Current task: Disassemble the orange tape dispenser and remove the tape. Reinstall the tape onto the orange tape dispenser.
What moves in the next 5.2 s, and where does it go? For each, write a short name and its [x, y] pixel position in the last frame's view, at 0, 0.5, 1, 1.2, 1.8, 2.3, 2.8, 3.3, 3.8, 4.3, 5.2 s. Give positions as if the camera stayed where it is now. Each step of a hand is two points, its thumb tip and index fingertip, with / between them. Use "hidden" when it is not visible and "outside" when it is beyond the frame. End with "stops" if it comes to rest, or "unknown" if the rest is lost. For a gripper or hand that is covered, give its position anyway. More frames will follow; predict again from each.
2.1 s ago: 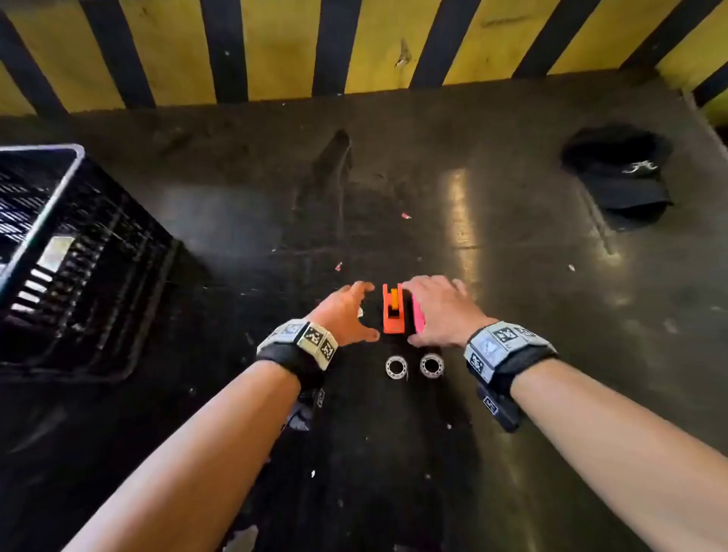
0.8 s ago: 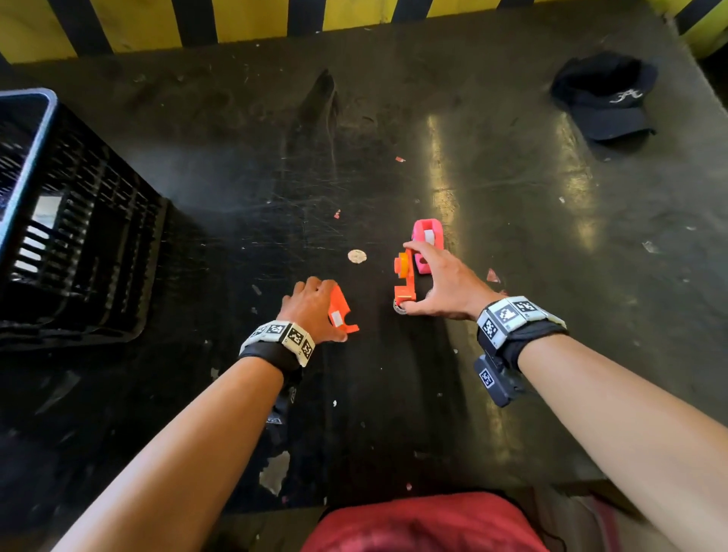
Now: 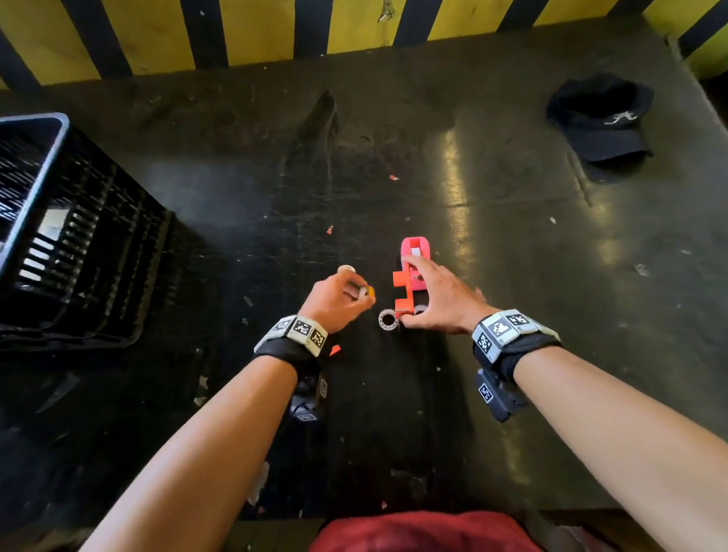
orange tape dispenser body: [405, 289] [417, 297] [424, 294] [408, 284] [394, 285] [388, 281] [397, 273] [395, 274] [391, 280] [391, 288] [394, 288]
orange dispenser side cover: [334, 348] [334, 348] [334, 348] [334, 348] [334, 348] [316, 338] [350, 282] [363, 290] [360, 306] [365, 309] [369, 316]
yellow tape roll: [367, 294] [362, 321] [356, 346] stops
white tape roll: [388, 320] [388, 320] [388, 273] [388, 266] [388, 267] [383, 263] [393, 256] [391, 256] [387, 262] [387, 271] [390, 271]
left hand: [372, 298]/[365, 290] [384, 334]/[382, 299] [388, 286]/[386, 266] [386, 278]/[387, 258] [379, 277]/[369, 246] [338, 354]/[313, 305] [369, 283]/[364, 241] [373, 284]/[371, 246] [381, 296]/[380, 254] [373, 302]/[381, 263] [388, 263]/[385, 257]
right hand: [397, 322]/[403, 257] [410, 324]/[420, 261] [416, 320]/[426, 259] [398, 312]/[409, 251] [385, 310]/[393, 256] [381, 301]/[387, 255] [389, 290]/[393, 247] [388, 289]/[394, 249] [386, 297]/[390, 256] [386, 305]/[388, 264] [388, 316]/[395, 252]

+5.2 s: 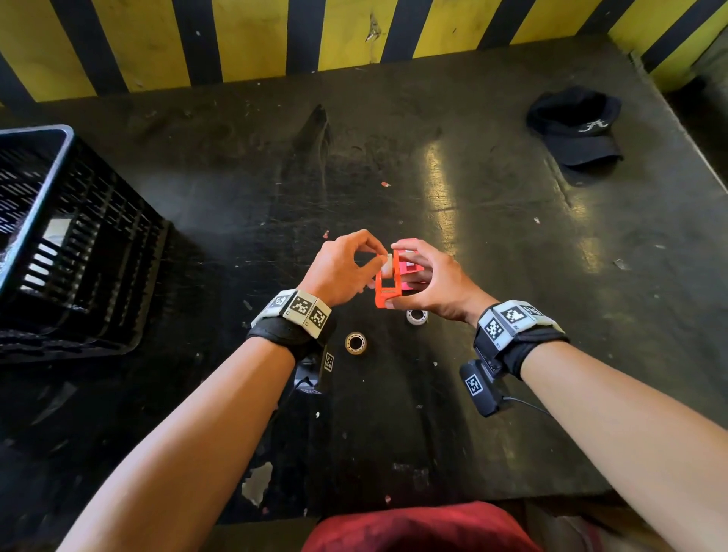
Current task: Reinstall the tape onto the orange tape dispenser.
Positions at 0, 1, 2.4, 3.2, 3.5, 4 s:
orange tape dispenser body: [391, 282] [398, 285] [397, 281] [395, 284] [387, 280] [375, 264]
orange dispenser side cover: [379, 283] [388, 289] [383, 287] [384, 280] [375, 276] [366, 264]
white tape roll: [387, 266] [392, 270] [392, 270] [392, 271] [383, 268] [371, 255]
left hand: [385, 258]/[382, 253] [387, 292]/[389, 287] [391, 306]/[397, 298] [391, 306]/[387, 243] [382, 307]/[375, 237] [375, 293]/[363, 232]
right hand: [387, 308]/[391, 249] [394, 307]/[397, 257] [395, 305]/[402, 257] [399, 315]/[400, 255] [389, 314]/[389, 254] [380, 291]/[379, 242]

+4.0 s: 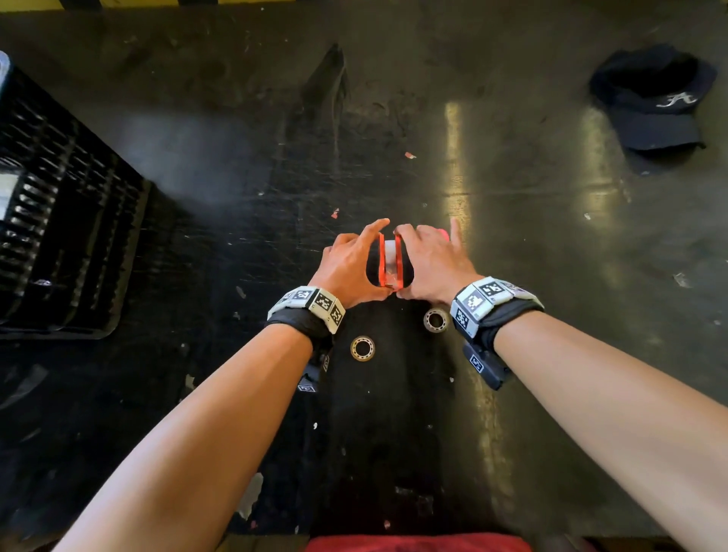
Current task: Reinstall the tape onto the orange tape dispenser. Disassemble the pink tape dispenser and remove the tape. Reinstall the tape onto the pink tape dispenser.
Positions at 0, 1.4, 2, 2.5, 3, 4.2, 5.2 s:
white tape roll: [436, 320] [436, 320] [436, 320] [436, 320] [436, 320] hidden [425, 294]
white tape roll: hidden [427, 243] [417, 248] [401, 248] [405, 265] [444, 312] [404, 329]
pink tape dispenser: [440, 236] [427, 252] [444, 259] [437, 254] stops
small clear plastic spool: hidden hidden hidden hidden [417, 266] [477, 306] [436, 294]
left hand: [390, 296]/[381, 221] [416, 257]/[418, 220] [418, 264]/[415, 236] [401, 265]/[400, 239] [407, 281]/[404, 254] [445, 325]/[444, 300] [425, 312]/[426, 284]
right hand: [396, 294]/[400, 233] [426, 292]/[436, 215] [442, 299]/[452, 229] [424, 260]/[430, 223] [415, 270]/[418, 262] [483, 309]/[486, 312] [433, 299]/[435, 298]

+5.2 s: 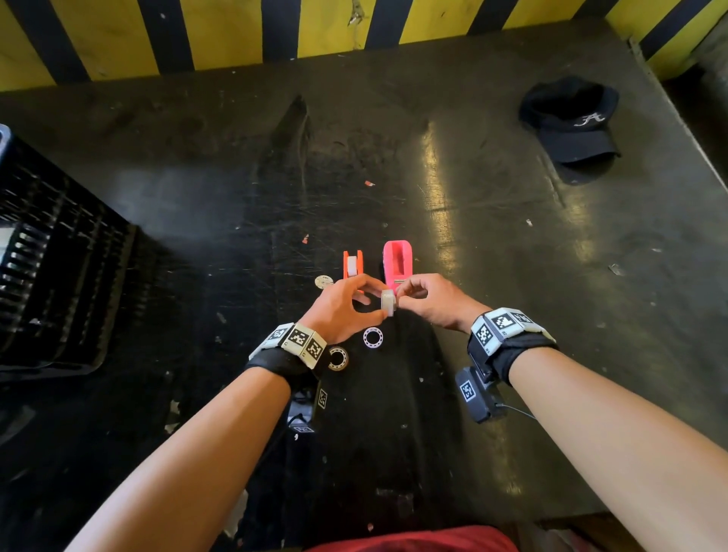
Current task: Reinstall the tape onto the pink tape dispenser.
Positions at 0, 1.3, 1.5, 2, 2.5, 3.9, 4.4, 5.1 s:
white tape roll: [388, 302] [395, 253] [394, 256] [391, 257] [394, 254] [397, 265] stops
small clear plastic spool: [396, 299] [401, 254] [400, 258] hidden hidden hidden hidden hidden
left hand: [385, 315]/[385, 290] [393, 267]/[395, 243] [395, 270]/[394, 246] [395, 275]/[393, 248] [394, 263]/[389, 247] [328, 284]/[335, 279] [352, 304]/[338, 241] [348, 304]/[337, 261]
right hand: [393, 303]/[395, 303] [393, 296]/[399, 235] [394, 301]/[399, 237] [390, 303]/[397, 235] [390, 300]/[394, 246] [398, 305]/[400, 243] [397, 305]/[398, 243] [391, 301]/[394, 252]

